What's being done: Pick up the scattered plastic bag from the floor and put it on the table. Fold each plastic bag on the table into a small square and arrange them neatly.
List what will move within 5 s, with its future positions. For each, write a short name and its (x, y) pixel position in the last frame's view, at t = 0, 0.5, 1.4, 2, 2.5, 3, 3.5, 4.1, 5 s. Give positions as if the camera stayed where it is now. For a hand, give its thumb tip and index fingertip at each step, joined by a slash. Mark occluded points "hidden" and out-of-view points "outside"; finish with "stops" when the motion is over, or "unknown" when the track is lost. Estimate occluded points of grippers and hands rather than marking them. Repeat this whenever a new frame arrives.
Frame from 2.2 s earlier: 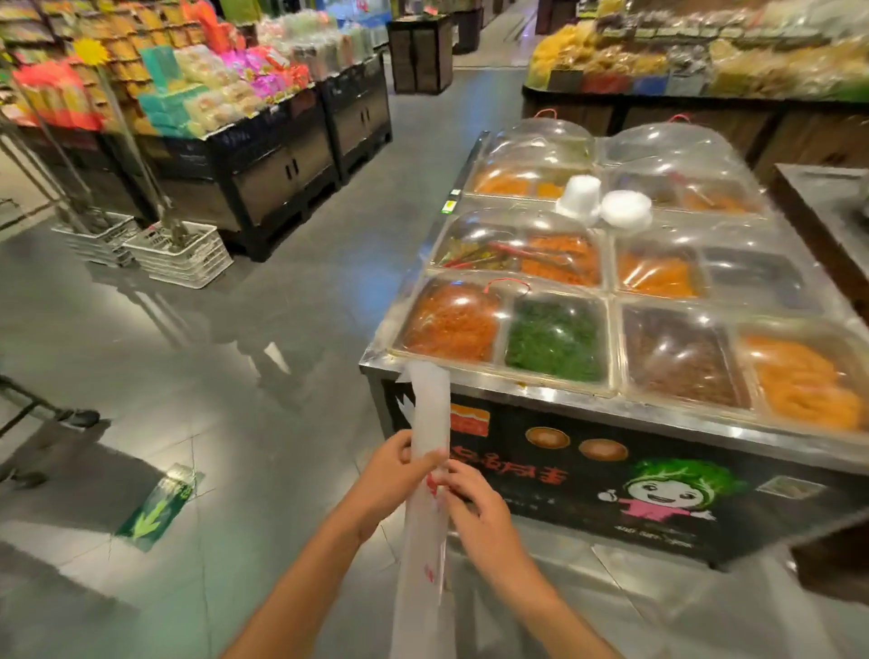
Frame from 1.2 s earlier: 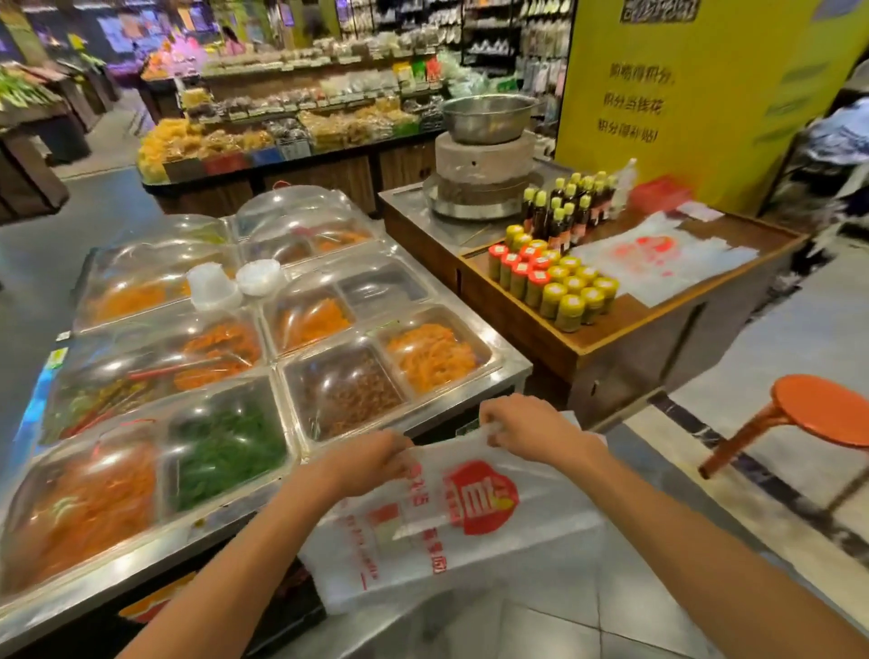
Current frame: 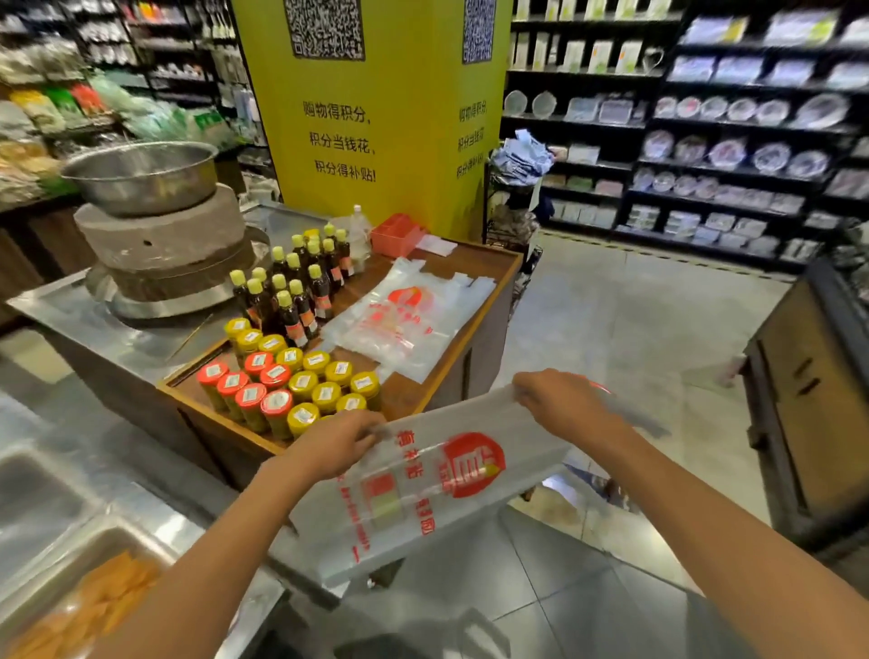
translucent plastic bag with red print: (437, 482) (472, 347) (438, 290) (425, 294) (414, 291) (413, 302) (418, 311) (426, 313) (431, 309)
left hand: (381, 430)/(388, 437) (420, 325)/(429, 328) (402, 275)/(408, 277) (384, 292)/(389, 293) (380, 299)/(380, 295) (428, 310)/(411, 306) (426, 317)/(410, 310) (431, 319)/(416, 315) (446, 317)/(428, 313)
right hand: (523, 386)/(523, 394) (532, 287)/(523, 292) (469, 244)/(458, 248) (430, 256)/(424, 263) (411, 260)/(402, 265) (430, 295)/(413, 288) (434, 307)/(418, 301) (438, 307)/(421, 300) (441, 305)/(425, 300)

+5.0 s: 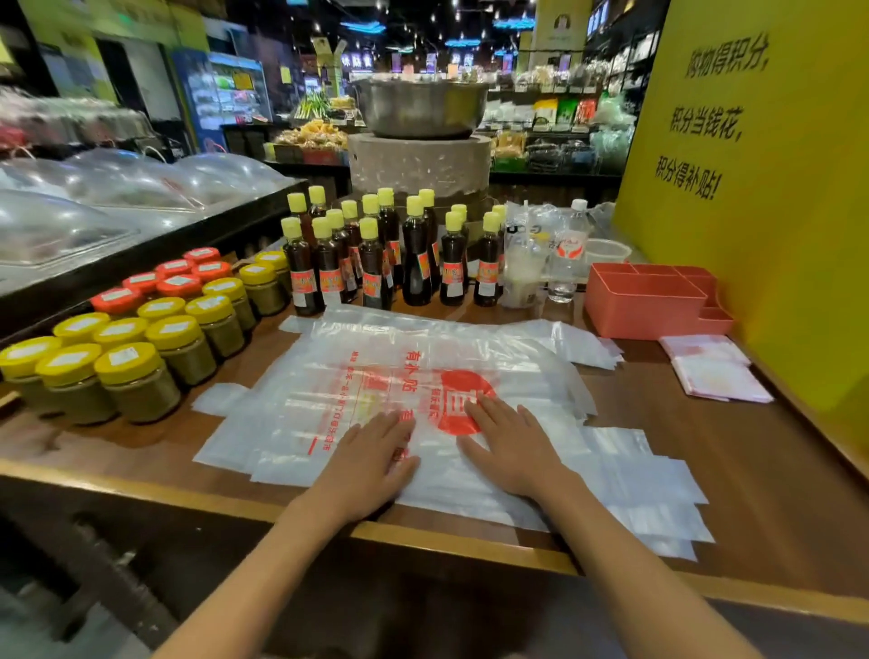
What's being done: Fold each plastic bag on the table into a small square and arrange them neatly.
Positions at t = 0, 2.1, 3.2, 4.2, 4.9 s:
translucent plastic bag with red print: (428, 414) (439, 422) (437, 434) (428, 440) (425, 453)
left hand: (418, 455)/(414, 412) (402, 491)/(398, 421) (356, 454)/(368, 458) (408, 447)/(401, 411) (381, 480)/(373, 417)
right hand: (461, 431)/(466, 398) (484, 450)/(474, 436) (528, 471)/(519, 475) (447, 457)/(461, 425) (545, 496)/(539, 434)

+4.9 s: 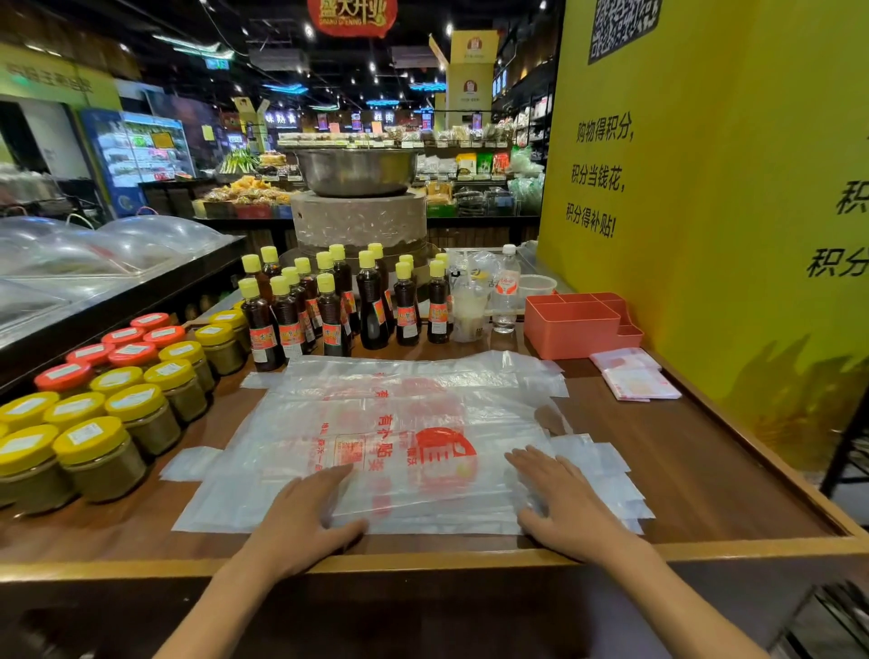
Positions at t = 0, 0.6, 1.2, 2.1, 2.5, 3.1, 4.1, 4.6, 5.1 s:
left hand: (371, 515)/(354, 457) (354, 498)/(364, 477) (350, 451)/(353, 432) (386, 485)/(375, 451) (348, 482)/(318, 451) (379, 505)/(376, 458) (390, 479)/(391, 440) (327, 482)/(308, 449) (394, 496)/(387, 449)
right hand: (518, 503)/(505, 450) (515, 487)/(510, 468) (524, 455)/(514, 432) (482, 446)/(489, 422) (505, 439)/(521, 418) (489, 493)/(471, 455) (414, 482)/(406, 450) (513, 463)/(517, 432) (484, 466)/(480, 441)

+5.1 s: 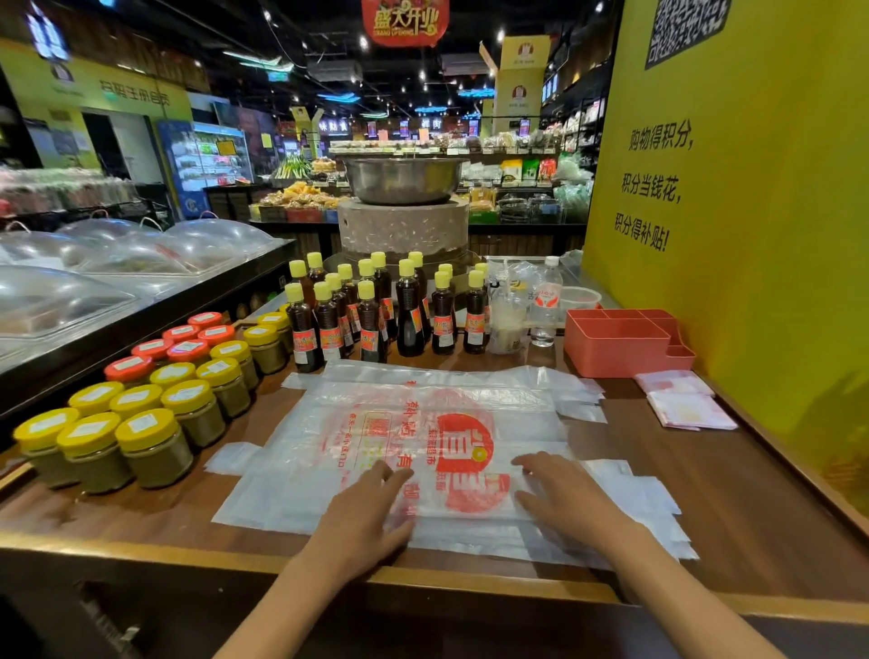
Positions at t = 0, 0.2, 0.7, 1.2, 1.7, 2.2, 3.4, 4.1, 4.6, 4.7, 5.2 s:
translucent plastic bag with red print: (441, 492) (446, 484) (473, 447) (483, 454) (472, 462) (477, 460) (479, 440) (482, 437) (483, 438) (484, 439) (480, 455)
left hand: (421, 510)/(416, 462) (424, 485)/(417, 459) (440, 430)/(441, 412) (456, 462)/(468, 439) (452, 501)/(465, 473) (463, 509)/(475, 486) (472, 486)/(463, 476) (473, 485)/(480, 437) (485, 497)/(488, 445) stops
right hand: (514, 487)/(511, 460) (513, 480)/(513, 469) (503, 469)/(505, 457) (490, 439)/(498, 427) (490, 508)/(474, 472) (507, 508)/(479, 491) (482, 451)/(472, 432) (493, 473)/(486, 453) (491, 520)/(488, 512) (492, 502)/(487, 480) (503, 469)/(487, 453)

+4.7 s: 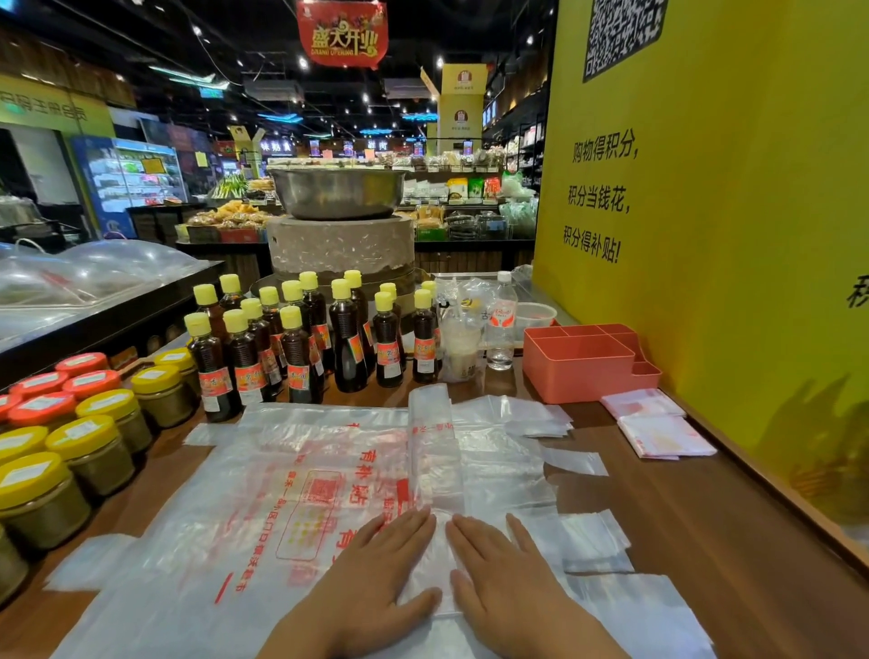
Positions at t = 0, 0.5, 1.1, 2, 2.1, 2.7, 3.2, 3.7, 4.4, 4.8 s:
translucent plastic bag with red print: (439, 500) (434, 524) (435, 505) (426, 516) (425, 517) (433, 530) (437, 524) (436, 522) (442, 519) (449, 528)
left hand: (445, 586)/(445, 508) (443, 597)/(438, 513) (424, 557)/(434, 522) (411, 526)/(400, 516) (412, 529)/(402, 497) (435, 564)/(435, 505) (429, 562)/(441, 506) (450, 589)/(441, 504) (447, 559)/(437, 513) (426, 543)/(435, 519)
right hand: (453, 588)/(445, 552) (464, 538)/(444, 517) (472, 533)/(447, 535) (440, 528)/(448, 478) (440, 528)/(446, 487) (444, 537)/(442, 488) (443, 540)/(443, 493) (447, 534)/(443, 496) (442, 584)/(439, 509) (486, 547)/(444, 526)

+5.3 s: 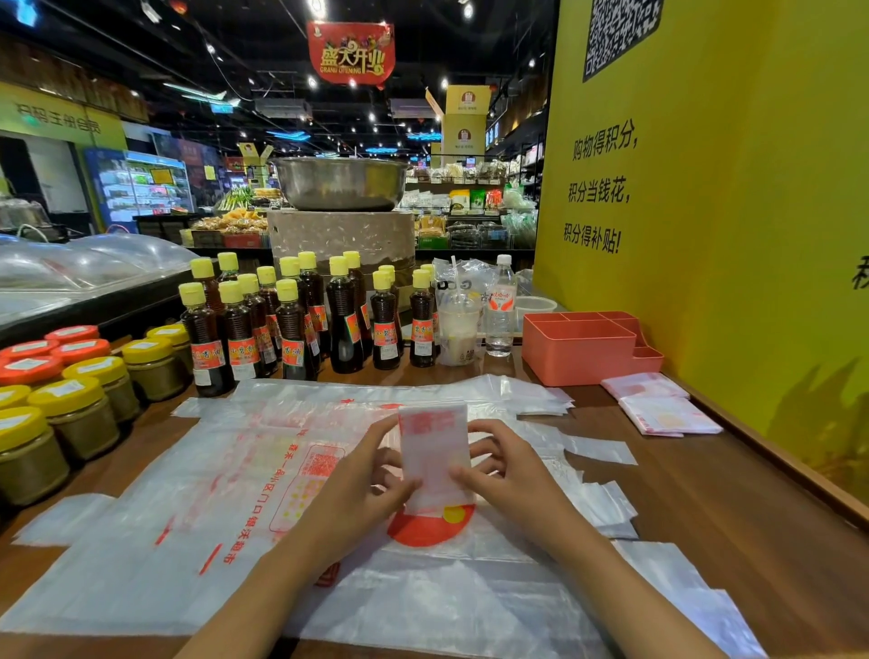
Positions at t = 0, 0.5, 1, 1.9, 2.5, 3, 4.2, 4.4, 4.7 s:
translucent plastic bag with red print: (436, 455) (434, 479) (433, 498) (442, 485) (452, 480) (583, 462) (715, 475) (702, 451) (706, 447)
left hand: (423, 477)/(416, 421) (424, 483)/(420, 425) (425, 501)/(435, 455) (418, 485)/(412, 463) (436, 502)/(427, 451) (454, 506)/(446, 461) (648, 525)/(650, 491) (649, 524)/(650, 495) (657, 518)/(653, 495)
right hand: (451, 466)/(452, 434) (447, 482)/(448, 434) (438, 495)/(434, 455) (466, 459)/(475, 472) (467, 476)/(478, 432) (619, 446)/(634, 426) (701, 500)/(696, 471) (691, 477)/(685, 451) (693, 466)/(688, 444)

